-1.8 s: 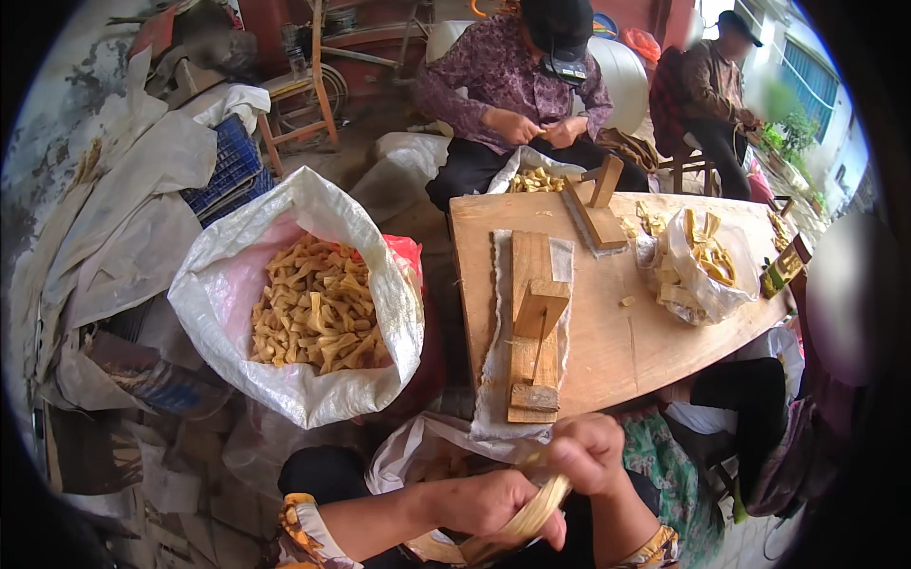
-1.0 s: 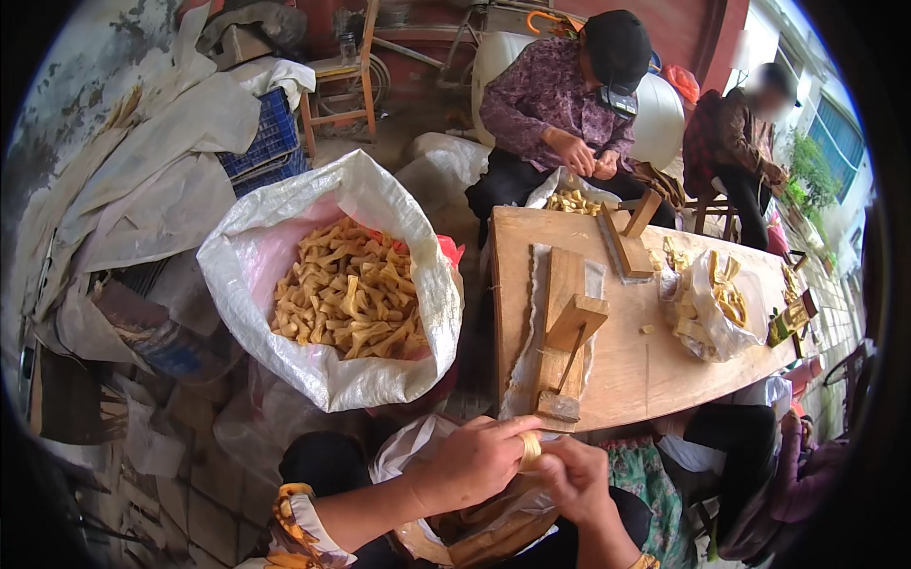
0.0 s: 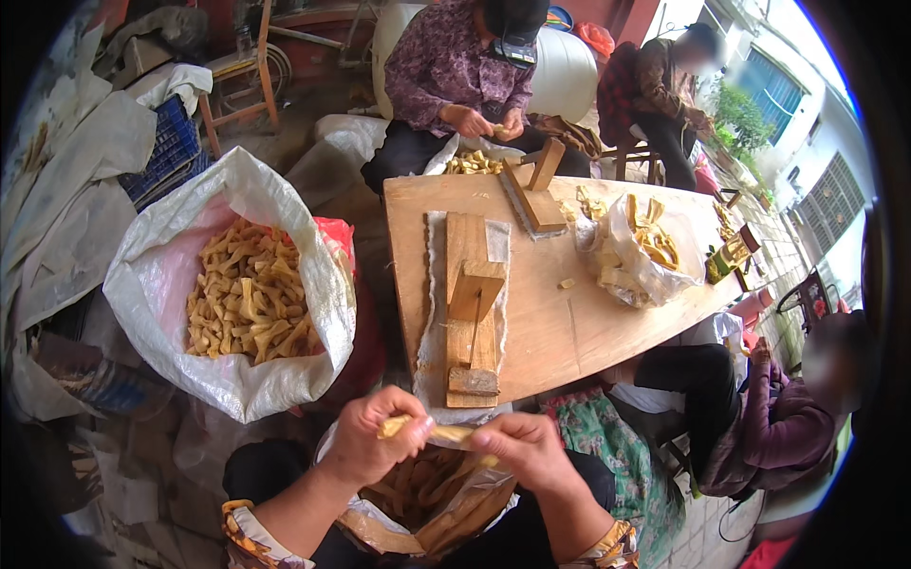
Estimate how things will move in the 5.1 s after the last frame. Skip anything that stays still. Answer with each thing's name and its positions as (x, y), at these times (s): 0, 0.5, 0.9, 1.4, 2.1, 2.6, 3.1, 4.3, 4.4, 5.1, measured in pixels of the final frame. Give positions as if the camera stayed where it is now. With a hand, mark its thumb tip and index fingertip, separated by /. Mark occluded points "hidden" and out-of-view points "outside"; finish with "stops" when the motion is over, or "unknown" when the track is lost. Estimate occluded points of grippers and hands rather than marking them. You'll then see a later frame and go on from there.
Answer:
long yellow tofu skin strip: (453, 434) (478, 354) (470, 405) (456, 477) (436, 471) (428, 435) (458, 401) (454, 463) (455, 459) (435, 438)
bunch of yellow tofu skin knots: hidden (408, 368) (418, 437) (436, 492) (411, 467) (394, 448) (409, 414) (426, 483) (431, 481) (428, 474)
left hand: (424, 417)/(420, 419) (440, 358)/(427, 357) (453, 435)/(456, 456) (469, 482)/(475, 458) (438, 448)/(447, 439) (433, 446)/(434, 424) (428, 396)/(430, 391) (472, 487)/(486, 461) (463, 471)/(480, 441) (431, 452)/(436, 436)
right hand: (478, 427)/(473, 439) (495, 361)/(508, 360) (443, 448)/(450, 439) (446, 462)/(445, 475) (444, 443)/(449, 451) (449, 432)/(441, 475) (484, 403)/(490, 407) (459, 434)/(461, 444) (449, 446)/(449, 459) (433, 451)/(441, 443)

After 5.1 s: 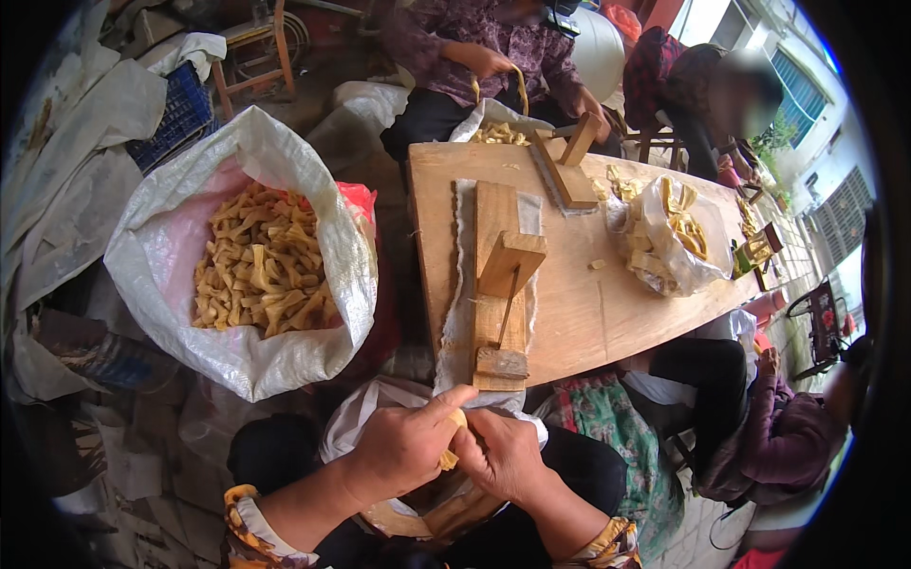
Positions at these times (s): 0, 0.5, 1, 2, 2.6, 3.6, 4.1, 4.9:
long yellow tofu skin strip: (455, 421) (455, 412) (498, 361) (486, 493) (458, 442) (449, 425) (501, 363) (474, 423)
bunch of yellow tofu skin knots: (447, 459) (406, 432) (440, 382) (456, 503) (439, 473) (394, 424) (433, 383) (426, 428)
left hand: (452, 436)/(458, 419) (447, 424)/(449, 404) (466, 362)/(468, 353) (487, 508)/(475, 513) (470, 445)/(476, 416) (437, 420)/(434, 407) (465, 365)/(465, 359) (458, 412)/(464, 397)
right hand: (453, 435)/(461, 426) (483, 419)/(458, 452) (521, 360)/(535, 362) (477, 440)/(486, 437) (483, 419)/(471, 418) (481, 423)/(467, 458) (528, 363)/(533, 366) (475, 427)/(477, 405)

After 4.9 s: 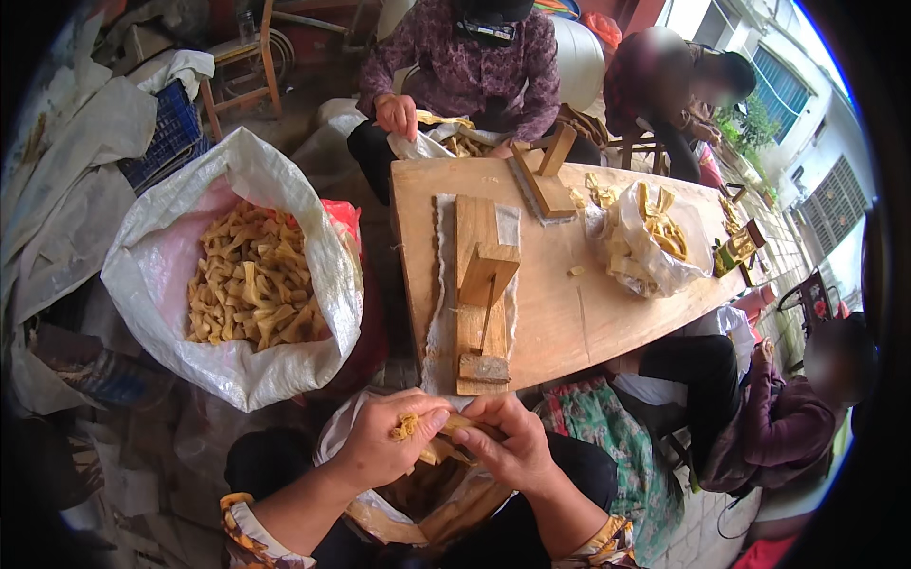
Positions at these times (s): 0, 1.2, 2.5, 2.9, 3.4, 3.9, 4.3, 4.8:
long yellow tofu skin strip: (458, 427) (481, 494) (438, 438) (453, 430) (498, 335) (423, 421) (495, 499) (460, 462)
bunch of yellow tofu skin knots: (413, 432) (430, 532) (384, 443) (402, 437) (433, 361) hidden hidden hidden
left hand: (442, 417)/(448, 403) (475, 538)/(491, 529) (417, 425)/(418, 413) (430, 426)/(431, 418) (447, 350)/(443, 343) (397, 384)/(397, 361) (486, 547)/(510, 529) (461, 457)/(465, 436)
right hand: (460, 431)/(461, 410) (483, 429)/(488, 437) (477, 430)/(461, 465) (476, 427)/(474, 436) (509, 339)/(528, 344) (434, 431)/(453, 434) (506, 421)/(508, 431) (452, 438)/(447, 441)

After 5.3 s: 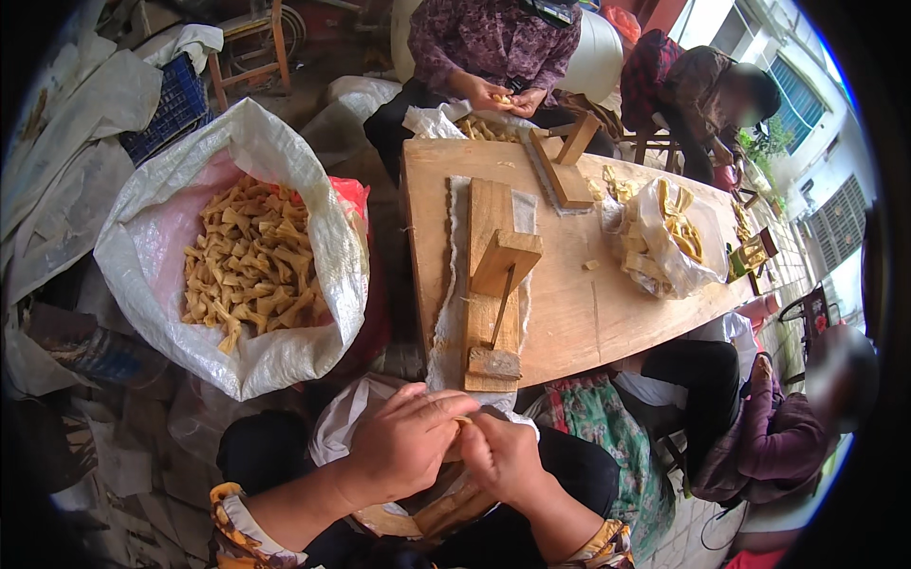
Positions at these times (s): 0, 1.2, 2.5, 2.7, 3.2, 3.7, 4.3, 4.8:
long yellow tofu skin strip: (461, 422) (491, 341) (513, 503) (474, 489) (446, 453) (450, 430) (434, 443) (483, 384)
bunch of yellow tofu skin knots: hidden (452, 335) (445, 522) (450, 501) (434, 476) (440, 464) (378, 420) (409, 387)
left hand: (452, 436)/(453, 430) (468, 340)/(463, 332) (497, 521)/(486, 537) (486, 518)/(514, 492) (466, 452)/(467, 428) (442, 444)/(455, 428) (424, 427)/(425, 425) (452, 385)/(452, 377)
right hand: (455, 436)/(460, 435) (510, 335)/(525, 337) (519, 435)/(521, 439) (472, 439)/(473, 447) (472, 424)/(467, 429) (445, 440)/(454, 431) (453, 434)/(439, 476) (509, 388)/(521, 389)

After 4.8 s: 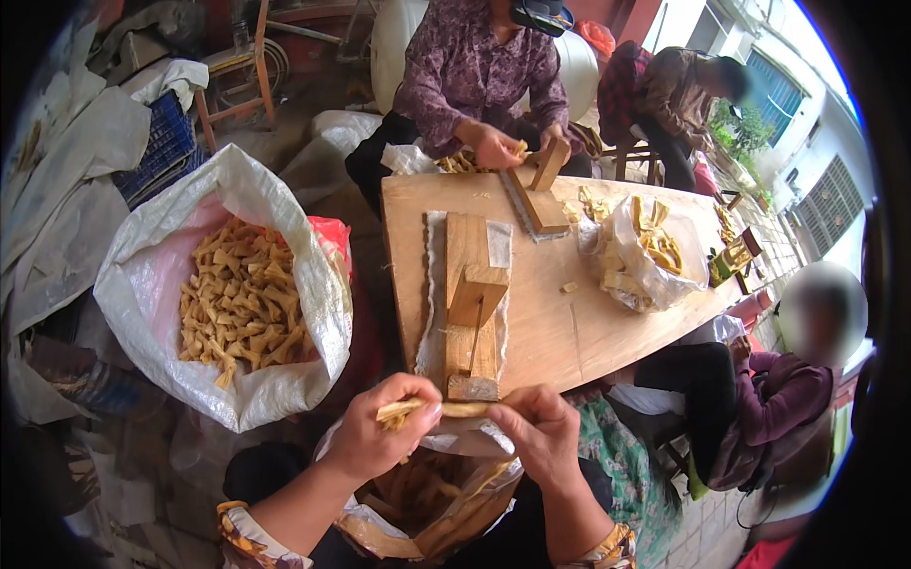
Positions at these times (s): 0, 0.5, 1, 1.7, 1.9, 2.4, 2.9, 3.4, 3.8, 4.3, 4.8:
long yellow tofu skin strip: (464, 410) (454, 422) (466, 517) (435, 454) (434, 450) (430, 449) (457, 416) (489, 361) (448, 490) (454, 474) (435, 448)
bunch of yellow tofu skin knots: (394, 415) (393, 432) (420, 539) (418, 475) (430, 482) (355, 440) (393, 420) (398, 385) (428, 462) (434, 493) (433, 477)
left hand: (434, 412)/(434, 405) (414, 403)/(426, 389) (459, 562)/(480, 558) (441, 462)/(443, 444) (427, 459)/(433, 450) (408, 438)/(409, 425) (430, 412)/(430, 411) (424, 364)/(412, 369) (460, 467)/(443, 489) (450, 474)/(449, 463) (429, 462)/(435, 453)
right hand: (490, 411)/(503, 412) (464, 410)/(492, 410) (465, 452)/(472, 462) (456, 455)/(448, 448) (430, 465)/(443, 452) (469, 443)/(452, 483) (482, 419)/(489, 419) (499, 364)/(517, 367) (447, 488)/(463, 480) (450, 452)/(444, 469) (433, 460)/(443, 449)

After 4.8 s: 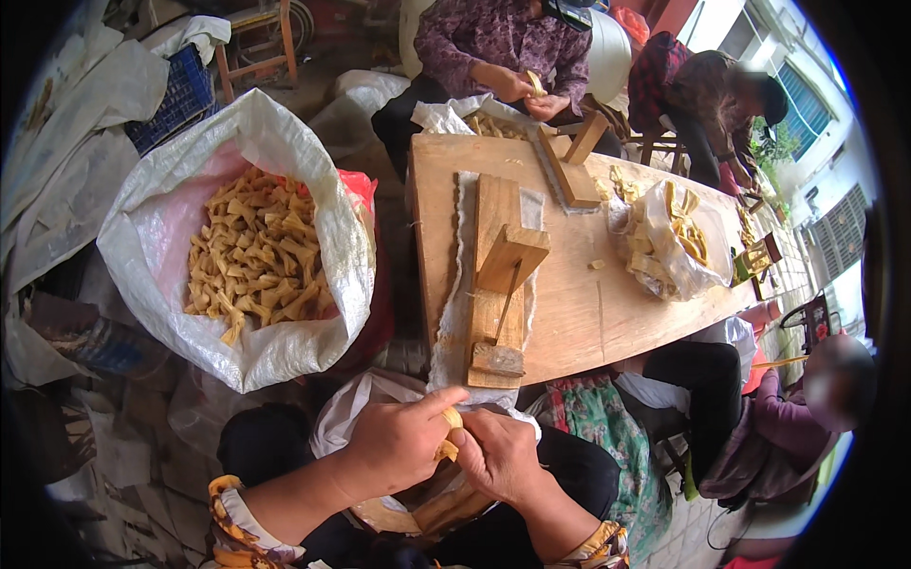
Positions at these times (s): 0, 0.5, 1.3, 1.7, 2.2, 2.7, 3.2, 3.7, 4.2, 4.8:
long yellow tofu skin strip: (451, 420) (445, 419) (531, 336) (508, 374) (471, 429) (466, 419) (459, 436) (447, 404) (533, 385) (540, 381)
bunch of yellow tofu skin knots: (447, 451) (375, 407) (426, 330) (420, 408) (447, 450) (448, 446) (443, 466) (402, 416) (432, 430) (428, 440)
left hand: (444, 435)/(451, 425) (430, 400)/(429, 386) (464, 323)/(448, 331) (457, 416)/(450, 419) (463, 442)/(462, 429) (464, 427)/(480, 399) (454, 439)/(458, 428) (439, 423)/(448, 389) (472, 423)/(481, 410) (451, 449)/(459, 434)
right hand: (448, 433)/(459, 422) (482, 418)/(460, 459) (514, 330)/(534, 334) (449, 439)/(472, 440) (466, 398)/(453, 426) (492, 406)/(488, 408) (455, 426)/(455, 429) (467, 424)/(444, 452) (539, 411)/(504, 435) (460, 433)/(470, 412)

